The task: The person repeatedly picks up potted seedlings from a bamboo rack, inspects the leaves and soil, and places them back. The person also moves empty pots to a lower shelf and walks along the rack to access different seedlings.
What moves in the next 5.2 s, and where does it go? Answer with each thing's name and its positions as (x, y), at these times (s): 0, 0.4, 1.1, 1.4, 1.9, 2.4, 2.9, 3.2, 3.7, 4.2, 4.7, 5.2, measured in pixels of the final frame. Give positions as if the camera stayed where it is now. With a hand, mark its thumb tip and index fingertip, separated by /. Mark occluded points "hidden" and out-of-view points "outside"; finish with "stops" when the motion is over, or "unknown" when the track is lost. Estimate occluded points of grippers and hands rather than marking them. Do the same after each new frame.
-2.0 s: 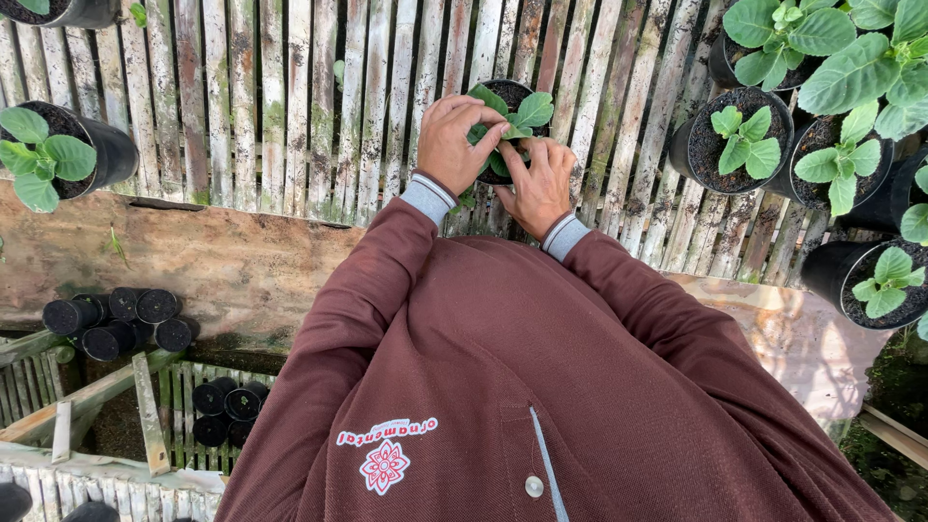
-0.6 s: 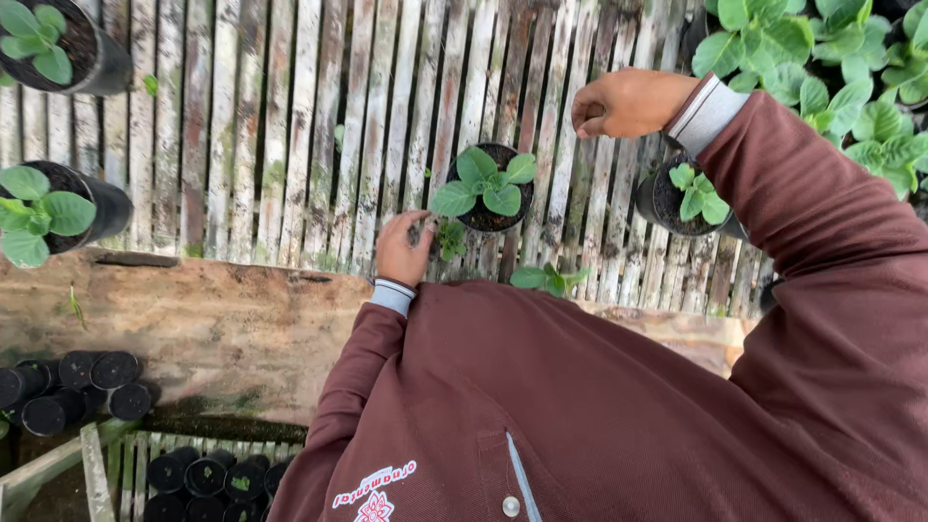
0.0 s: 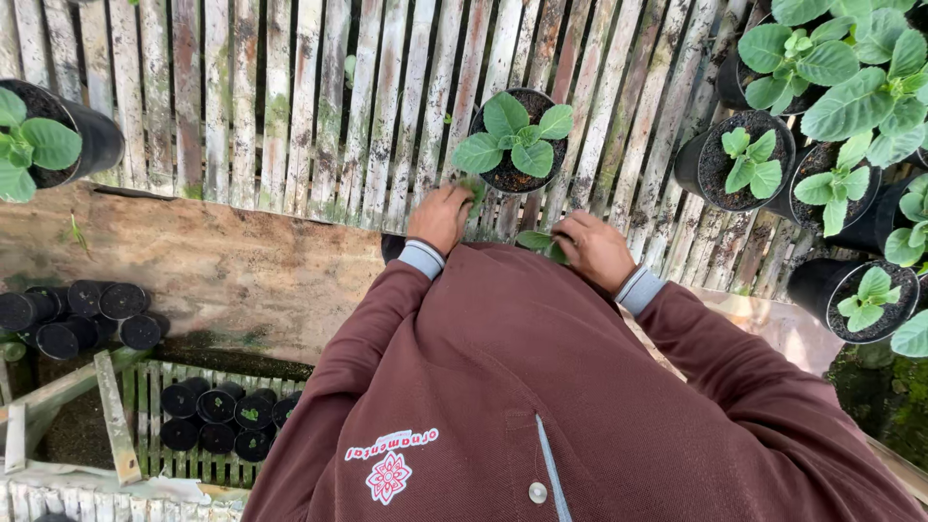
black pot with pointed-leaf seedling: (516, 139) (516, 139) (516, 139) (517, 136) (521, 140) (496, 126) (513, 195) (503, 145) (510, 142) stops
bunch of loose green leaves: (541, 244) (482, 231) outside stops
left hand: (468, 206)/(467, 196) (473, 225)/(471, 214) (492, 198)/(452, 132) (517, 188)/(500, 115) (522, 207)/(504, 127) (522, 238)/(487, 146) (496, 246)/(487, 160) (487, 210)/(466, 120) (477, 190)/(461, 135) (506, 202)/(491, 144) (505, 205)/(491, 136) (488, 215)/(482, 179)
right hand: (560, 240)/(560, 233) (509, 250)/(502, 190) outside (607, 84)/(600, 76) (531, 220)/(545, 132) (516, 227)/(585, 111) (528, 268)/(548, 145) (520, 207)/(540, 105) (545, 180)/(567, 114) (528, 191)/(528, 138) (529, 193)/(517, 145) (568, 163)/(537, 127)

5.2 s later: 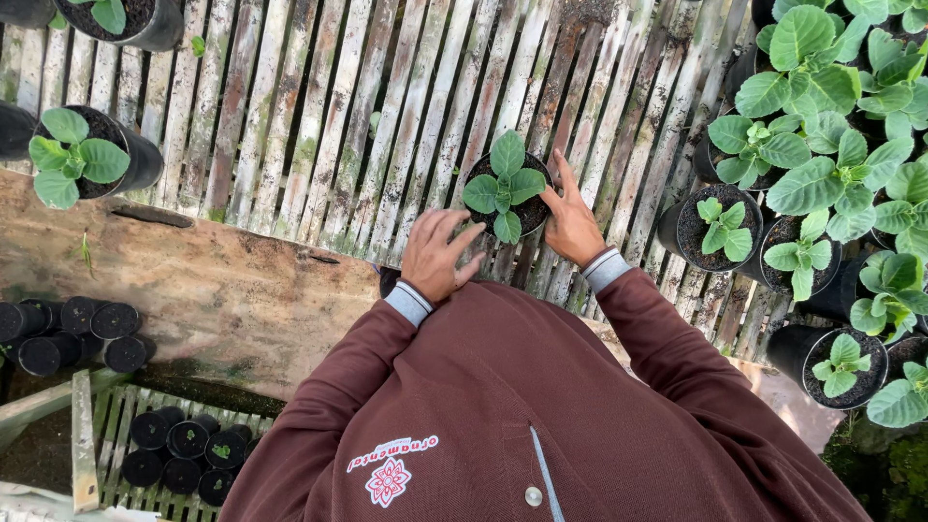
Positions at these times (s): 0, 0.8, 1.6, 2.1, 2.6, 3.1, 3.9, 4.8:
black pot with pointed-leaf seedling: (509, 190) (509, 190) (509, 190) (509, 190) (509, 190) (509, 191) outside outside
left hand: (485, 256)/(481, 223) (486, 249)/(469, 209) (474, 196)/(489, 152) (477, 220)/(480, 193) (490, 252)/(489, 221) (481, 215)/(467, 216) (349, 153)/(313, 109) (354, 149)/(321, 111)
right hand: (560, 215)/(534, 182) (520, 243)/(507, 234) (502, 194)/(491, 169) (501, 186)/(491, 160) (564, 234)/(554, 209) (549, 219)/(561, 190) outside outside

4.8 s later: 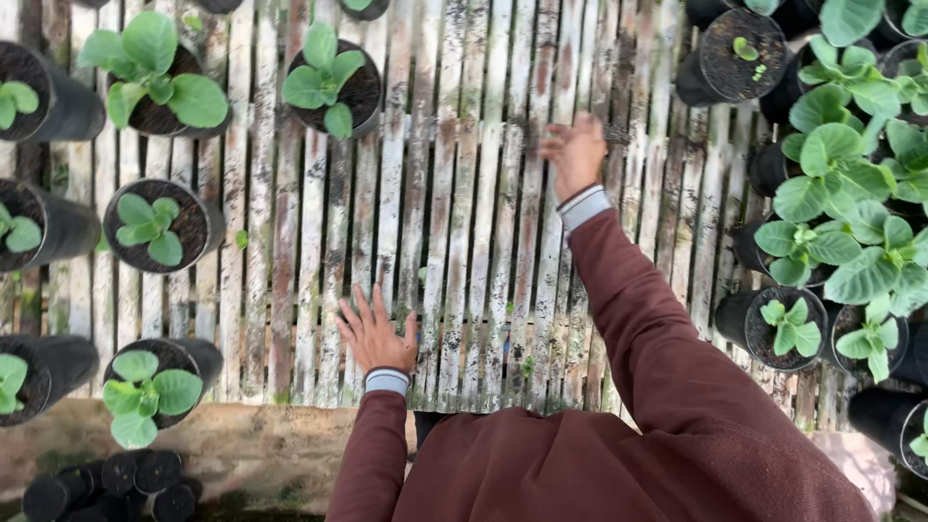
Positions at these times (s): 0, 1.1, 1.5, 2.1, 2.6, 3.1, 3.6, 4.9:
black pot with tiny sprout: (735, 58) (685, 394) (802, 397) stops
black pot with broad dark-leaf seedling: (732, 7) (732, 7) (732, 7) (732, 7) outside (613, 135) (541, 321) (540, 323)
left hand: (410, 310)/(373, 282) (419, 315)/(385, 287) (414, 311)/(379, 286) (409, 310)/(373, 284) (405, 306)/(370, 279) (404, 304)/(368, 278) (516, 374)/(505, 355) (533, 352)/(522, 317)
right hand: (587, 118)/(588, 112) (729, 411)/(720, 392) (812, 437)/(803, 426) (662, 228)/(647, 228) outside (646, 159)/(631, 162) (586, 334)/(581, 324) (584, 347)/(588, 338)

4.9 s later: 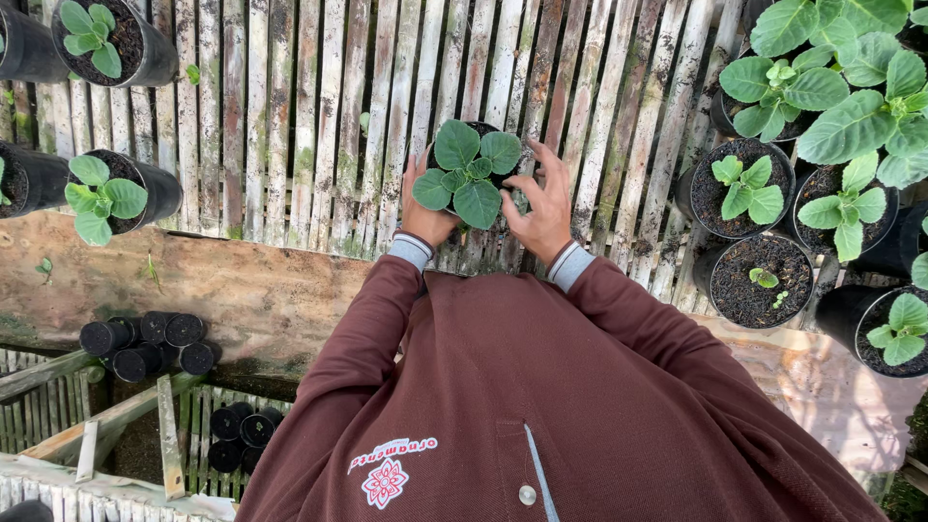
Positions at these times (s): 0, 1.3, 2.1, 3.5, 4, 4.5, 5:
black pot with broad dark-leaf seedling: (471, 173) (503, 147) (500, 188) (494, 182) (301, 44) (254, 40) (249, 38)
left hand: (468, 209)/(457, 169) (517, 204)/(500, 159) (484, 226)/(469, 168) (381, 215)/(339, 189) stops
right hand: (506, 193)/(509, 182) (522, 195)/(528, 117) (519, 232)/(531, 156) (541, 182)/(530, 192) (358, 31)/(356, 45) (308, 22)/(306, 36) (311, 14)/(306, 34)

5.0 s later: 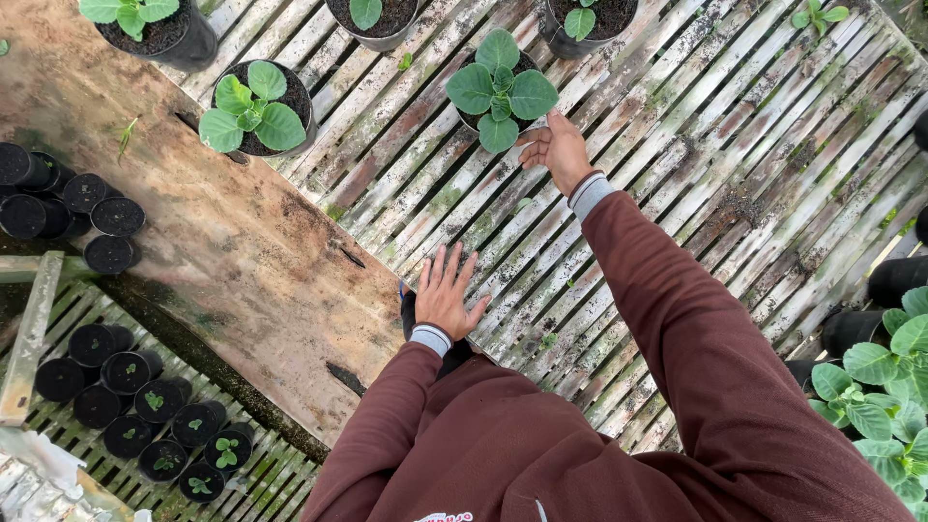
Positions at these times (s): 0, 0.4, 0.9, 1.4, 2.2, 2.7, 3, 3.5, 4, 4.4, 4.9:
black pot with small four-leaf seedling: outside outside outside outside (743, 339) (769, 426) (780, 474) (755, 453) (769, 408) (671, 401) (479, 321)
left hand: (485, 295)/(473, 250) (486, 296)/(473, 249) (493, 290)/(476, 247) (484, 289)/(470, 248) (652, 408)/(648, 259) (660, 461)/(670, 352) (681, 495)/(692, 383) (665, 490)/(673, 367) (678, 456)/(677, 330) (621, 438)/(642, 351) (465, 350)/(450, 281)
right hand: (555, 108)/(530, 112) (573, 176)/(567, 171) (829, 173)/(811, 177) outside (751, 309)/(714, 295) (681, 464)/(725, 371) (694, 489)/(727, 396) outside/(763, 411) (681, 456)/(732, 377) (639, 449)/(680, 351) (519, 361)/(519, 299)

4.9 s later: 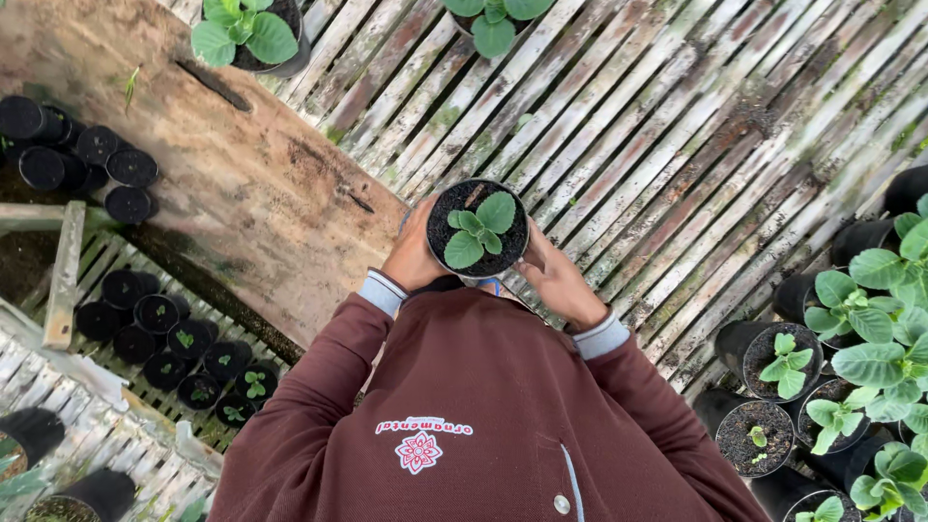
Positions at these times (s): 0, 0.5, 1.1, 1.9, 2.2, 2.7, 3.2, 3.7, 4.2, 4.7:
black pot with small four-leaf seedling: (477, 229) (377, 129) (383, 119) stops
left hand: (466, 264)/(449, 195) (384, 174)/(349, 104) (333, 171)/(322, 114) (323, 172)/(314, 124) (325, 162)/(312, 118) (315, 191)/(296, 154) (325, 176)/(307, 137) (287, 75)/(278, 33) (493, 129)/(519, 115) (524, 131)/(549, 103)
right hand: (517, 269)/(517, 209) (439, 169)/(420, 115) (530, 53)/(536, 44) (515, 53)/(504, 51) (556, 35)/(538, 46) outside outside (571, 76)/(583, 66) (561, 355)/(554, 353) (663, 372)/(666, 370)

